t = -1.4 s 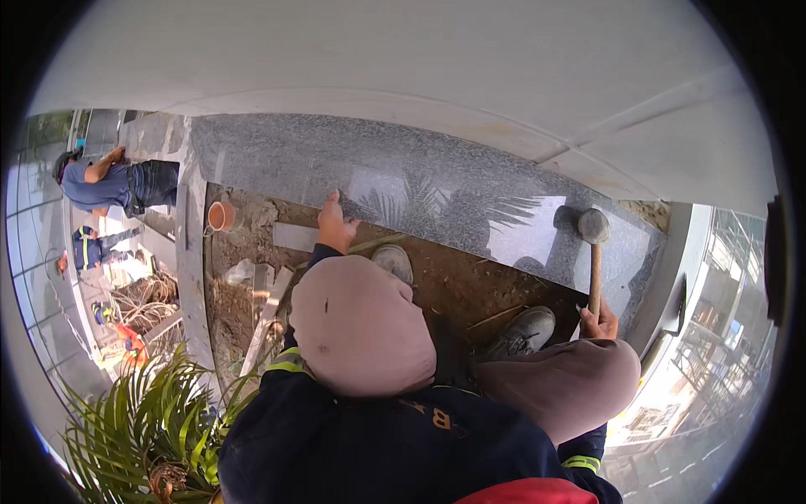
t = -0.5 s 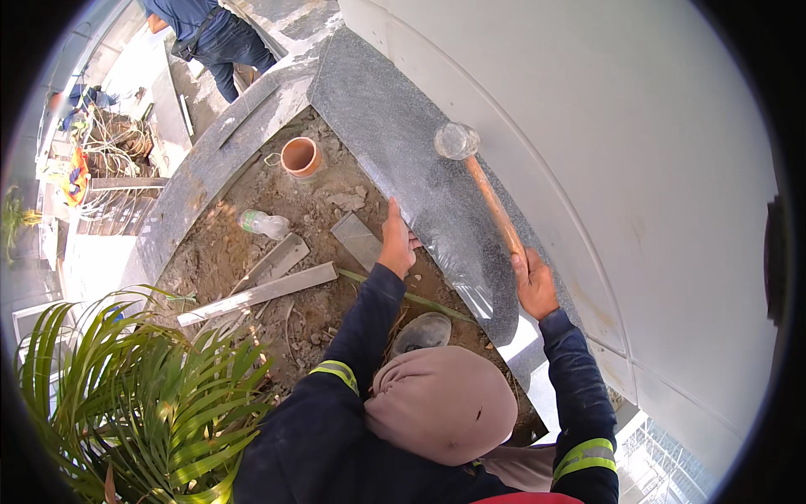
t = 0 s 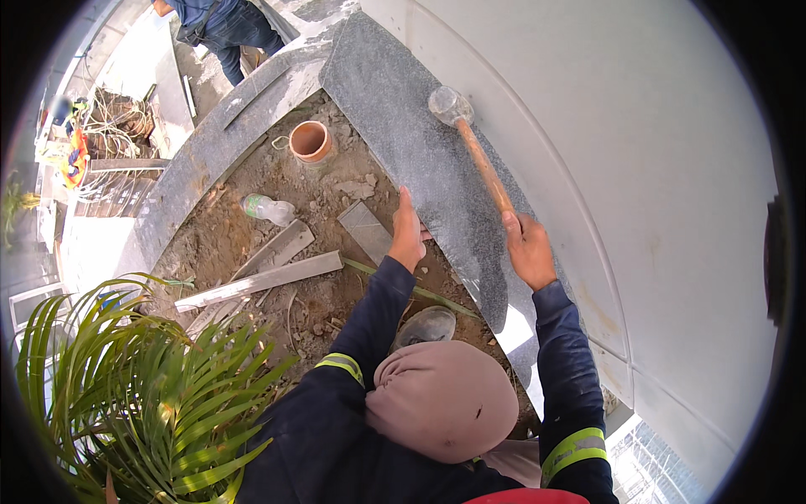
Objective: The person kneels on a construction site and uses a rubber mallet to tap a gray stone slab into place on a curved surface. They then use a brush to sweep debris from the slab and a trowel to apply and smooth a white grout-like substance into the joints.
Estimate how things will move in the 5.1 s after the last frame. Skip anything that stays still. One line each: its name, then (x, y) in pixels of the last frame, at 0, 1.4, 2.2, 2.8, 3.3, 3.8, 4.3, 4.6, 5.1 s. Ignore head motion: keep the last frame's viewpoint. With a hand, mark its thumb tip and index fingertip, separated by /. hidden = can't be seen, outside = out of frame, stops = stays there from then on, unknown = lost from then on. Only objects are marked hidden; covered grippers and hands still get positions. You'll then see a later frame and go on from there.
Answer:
rubber mallet with wooden handle: (471, 141) (513, 202) (545, 292) (573, 394) (535, 472) (494, 466) (513, 464) (559, 435) (569, 404)
left hand: (404, 183)/(414, 201) (406, 183)/(409, 200) (370, 75)/(333, 66) (361, 73)/(333, 70) (529, 365)/(547, 360) (538, 420)/(568, 419) (539, 427)/(561, 418) (537, 393)/(517, 396) (527, 354)/(515, 354)
right hand: (506, 216)/(513, 232) (543, 271)/(547, 283) (558, 369)/(561, 382) (583, 442)/(594, 445) outside (461, 500)/(463, 502) (494, 475)/(508, 475) (543, 450)/(546, 443) (554, 421)/(554, 408)

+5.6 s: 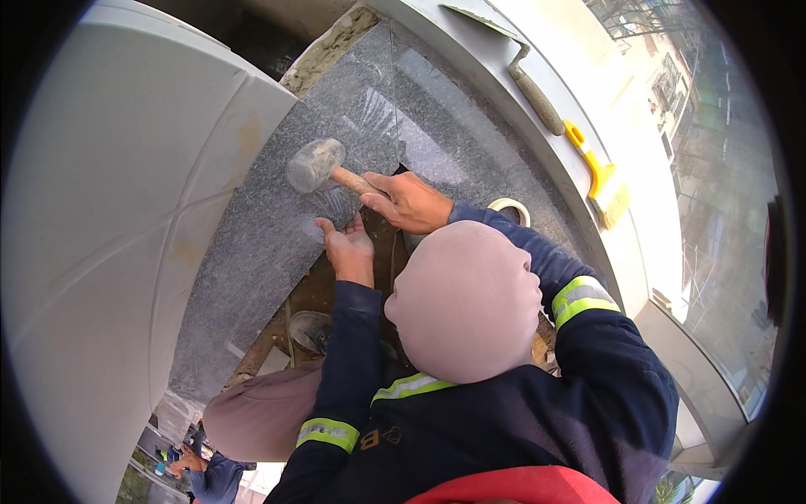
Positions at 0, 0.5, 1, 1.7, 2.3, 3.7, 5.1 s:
rubber mallet with wooden handle: (340, 175) (348, 179) (496, 141) (511, 163) (347, 162) (349, 125) (352, 145)
left hand: (311, 221)/(331, 210) (309, 221)/(330, 213) (423, 173)/(403, 139) (398, 158)/(389, 91) (361, 204)/(377, 211) (361, 194)/(384, 194) (200, 340)/(202, 343)
right hand: (367, 201)/(364, 184) (376, 205)/(372, 183) (501, 177)/(513, 148) (515, 186)/(527, 162) (375, 179)/(388, 173) (366, 142)/(388, 152) (396, 139)/(405, 124)

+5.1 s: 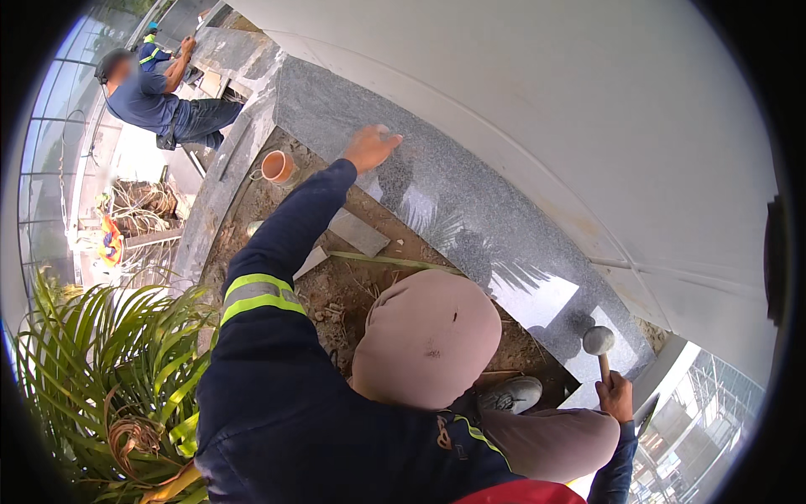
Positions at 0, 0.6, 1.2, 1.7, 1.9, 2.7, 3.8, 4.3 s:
rubber mallet with wooden handle: (602, 358) (483, 223) (503, 200) (536, 222) (537, 224) (541, 237) stops
left hand: (404, 143)/(387, 137) (330, 81)/(294, 74) (330, 87)/(298, 92) (402, 224)/(400, 220) (349, 233)/(347, 230) (386, 228)/(386, 217) (521, 408)/(535, 395) (546, 387)/(550, 384)
right hand: (601, 384)/(607, 388) (510, 260)/(518, 251) (524, 236)/(529, 220) (560, 254)/(561, 230) (558, 265)/(554, 240) (609, 322)/(625, 289) (416, 458)/(420, 459) (452, 452)/(455, 450)

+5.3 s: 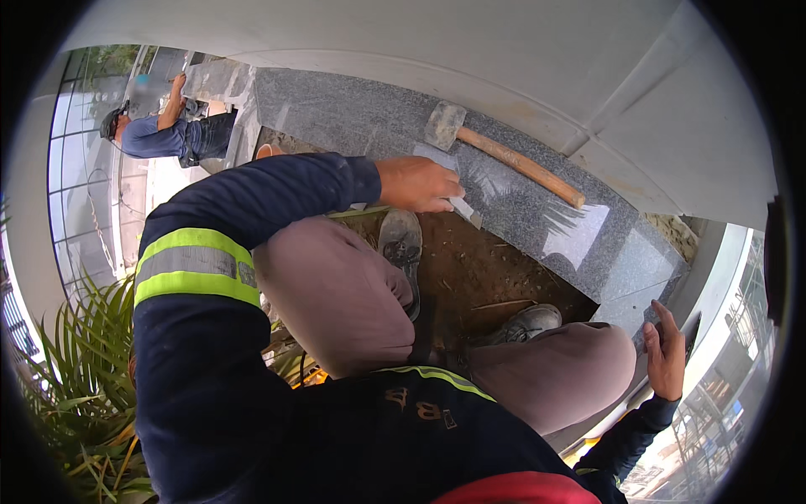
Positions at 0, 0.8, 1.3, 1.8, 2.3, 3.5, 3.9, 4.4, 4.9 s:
small gray stone shim: (465, 210) (285, 166) (299, 158) (300, 150) (301, 152) (303, 148) hidden hidden hidden
left hand: (439, 216)/(452, 198) (289, 175)/(285, 174) (303, 163)/(296, 163) (304, 150)/(296, 147) (304, 152)/(297, 149) (310, 150)/(301, 145) (302, 149)/(295, 145) (304, 150)/(296, 146) (279, 112)/(262, 122)
right hand: (634, 331)/(644, 306) (403, 211)/(410, 211) (377, 187)/(397, 180) (357, 171)/(360, 172) (354, 163)/(355, 166) (361, 154)/(361, 157) (361, 153)/(358, 157) (354, 158)/(355, 166) (382, 212)/(390, 198)

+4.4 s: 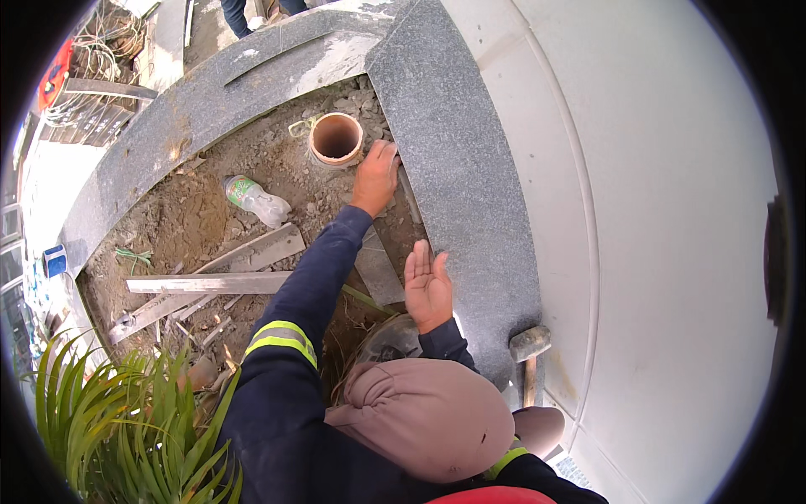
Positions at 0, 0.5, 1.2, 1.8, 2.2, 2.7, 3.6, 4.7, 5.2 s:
rubber mallet with wooden handle: (530, 360) (530, 360) (530, 360) (530, 360) (530, 360) (530, 360) (530, 360) (526, 359) (511, 438)
left hand: (399, 160)/(398, 146) (423, 76)/(387, 50) (420, 67)/(377, 42) (412, 74)/(371, 50) (461, 158)/(451, 113) (557, 297)/(561, 266) (484, 433)/(491, 424) (489, 385)/(497, 376) (499, 380)/(497, 377)
right hand: (447, 256)/(427, 245) (458, 375)/(458, 350) (483, 392)/(497, 369) (542, 477)/(559, 456) (489, 440)/(501, 443) (473, 443)/(486, 443) (482, 438)/(486, 440) (517, 375)/(528, 367) (478, 466)/(490, 457)

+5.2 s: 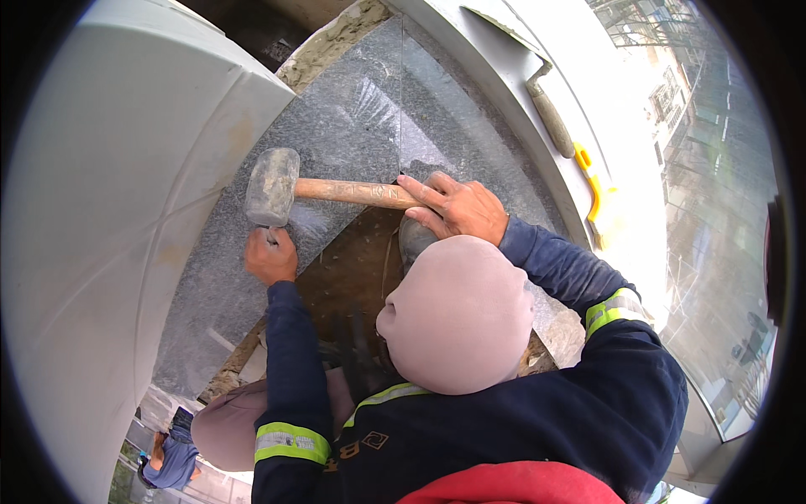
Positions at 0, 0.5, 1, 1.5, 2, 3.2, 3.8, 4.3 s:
rubber mallet with wooden handle: (321, 189) (314, 215) (317, 200) (328, 206) (367, 178) (519, 198) (519, 198) hidden
yellow-handled brush: (597, 195) (597, 195) (597, 195) (597, 195) (597, 195) (597, 195) (612, 197) (290, 223)
small gray stone shim: (270, 237) (245, 228) (241, 229) (242, 226) (242, 224) hidden hidden hidden
left hand: (272, 227)/(269, 234) (249, 220)/(246, 232) (244, 217)/(242, 230) (244, 216)/(243, 229) (244, 213)/(243, 227) (285, 135)/(282, 141) (247, 251)/(242, 235) (283, 321)/(260, 268)
right hand: (411, 219)/(398, 182) (396, 238)/(392, 207) (398, 231)/(395, 201) (413, 234)/(407, 205) (452, 224)/(450, 192) (582, 231)/(597, 212) (606, 211)/(613, 200) (295, 233)/(284, 216)

